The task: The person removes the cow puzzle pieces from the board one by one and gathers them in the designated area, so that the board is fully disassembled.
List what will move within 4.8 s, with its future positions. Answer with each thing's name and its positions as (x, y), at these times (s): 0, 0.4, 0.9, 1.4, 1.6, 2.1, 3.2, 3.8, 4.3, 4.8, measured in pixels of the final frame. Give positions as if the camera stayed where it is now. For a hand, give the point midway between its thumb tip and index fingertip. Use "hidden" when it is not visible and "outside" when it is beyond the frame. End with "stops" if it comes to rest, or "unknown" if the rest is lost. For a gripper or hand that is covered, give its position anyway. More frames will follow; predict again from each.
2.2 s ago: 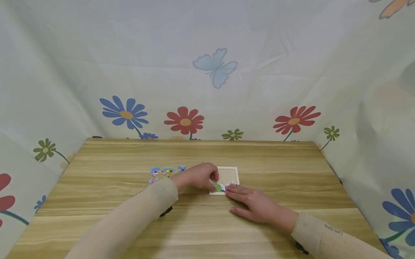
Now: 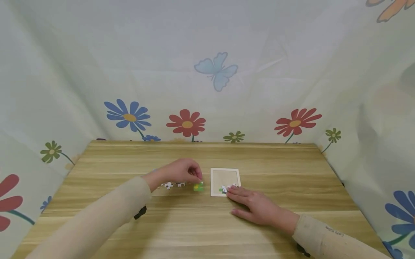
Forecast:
green and yellow corner puzzle piece: (198, 188) (178, 190) (158, 197) (154, 198) (155, 197) stops
left hand: (196, 180) (176, 183) (159, 189) (155, 189) (155, 190) (153, 195) (154, 191) (180, 184) (207, 183) (216, 185)

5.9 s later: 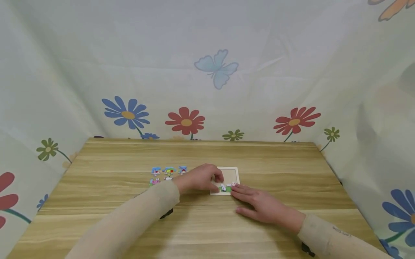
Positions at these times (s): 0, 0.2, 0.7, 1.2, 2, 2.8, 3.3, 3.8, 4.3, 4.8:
puzzle piece with cow's front legs and grass: (224, 189) (224, 189) (224, 189) (224, 189) (226, 189) (227, 189) (225, 187) (206, 184) (179, 188) (169, 194)
left hand: (217, 185) (217, 186) (218, 187) (218, 185) (218, 185) (218, 185) (217, 181) (199, 178) (173, 182) (163, 189)

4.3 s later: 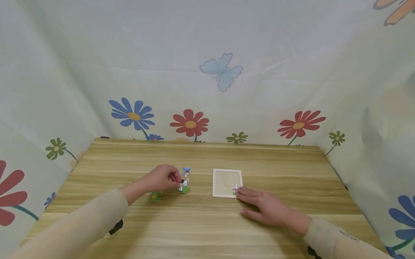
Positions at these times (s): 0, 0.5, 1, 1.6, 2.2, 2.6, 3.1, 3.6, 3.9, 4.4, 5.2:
puzzle piece with cow's front legs and grass: (183, 189) (173, 195) stops
left hand: (177, 183) (166, 189) (166, 189) (166, 194) (167, 194) (167, 193) (185, 185) (204, 183) (212, 183) (217, 185) (219, 187)

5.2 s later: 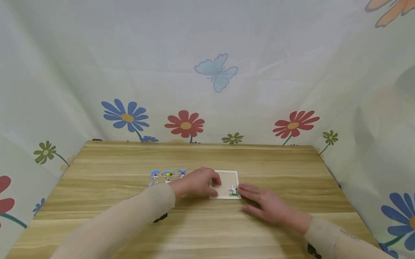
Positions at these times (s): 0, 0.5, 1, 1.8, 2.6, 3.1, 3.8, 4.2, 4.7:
corner puzzle piece with cow's hind legs: (233, 191) (233, 191) (233, 191) (233, 190) (233, 190) (233, 190) (222, 187) (205, 185) (187, 189)
left hand: (215, 189) (221, 189) (225, 189) (227, 188) (228, 186) (228, 185) (219, 181) (201, 178) (184, 183)
right hand: (235, 197) (235, 186) stops

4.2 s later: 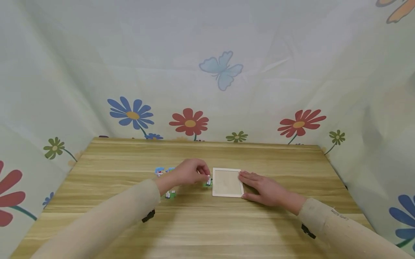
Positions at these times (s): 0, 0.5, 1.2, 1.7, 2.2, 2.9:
corner puzzle piece with cow's hind legs: (208, 183) (190, 186) (184, 194) stops
left hand: (205, 177) (187, 180) (181, 186) (180, 188) (180, 192) (181, 193)

